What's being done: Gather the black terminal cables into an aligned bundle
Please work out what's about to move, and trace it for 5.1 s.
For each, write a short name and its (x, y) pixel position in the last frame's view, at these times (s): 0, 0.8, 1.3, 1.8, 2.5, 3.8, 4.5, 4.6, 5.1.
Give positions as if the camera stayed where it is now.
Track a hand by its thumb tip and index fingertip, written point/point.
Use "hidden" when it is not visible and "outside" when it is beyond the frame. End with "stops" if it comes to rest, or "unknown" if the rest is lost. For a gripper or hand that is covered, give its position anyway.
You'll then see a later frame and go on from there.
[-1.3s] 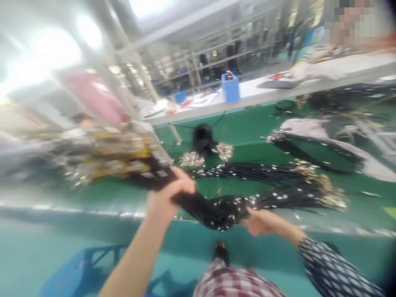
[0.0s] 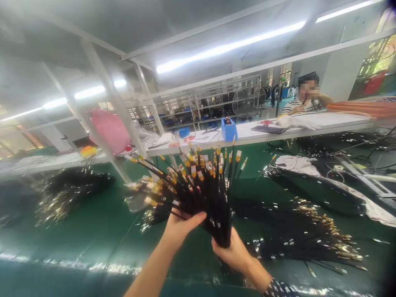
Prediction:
bundle of black cables with gold terminals: (218, 219) (251, 219) (224, 197) (220, 210) (230, 209) (201, 234) stops
left hand: (205, 212)/(201, 198) (205, 270)/(204, 272) (191, 217)/(192, 201) unknown
right hand: (213, 241)/(216, 240) (233, 235)/(233, 228) (215, 215)/(217, 216) (214, 223)/(219, 227) (220, 223)/(221, 221) (205, 208)/(209, 193) (204, 209)/(206, 208) (203, 207)/(207, 207) (204, 206)/(205, 200)

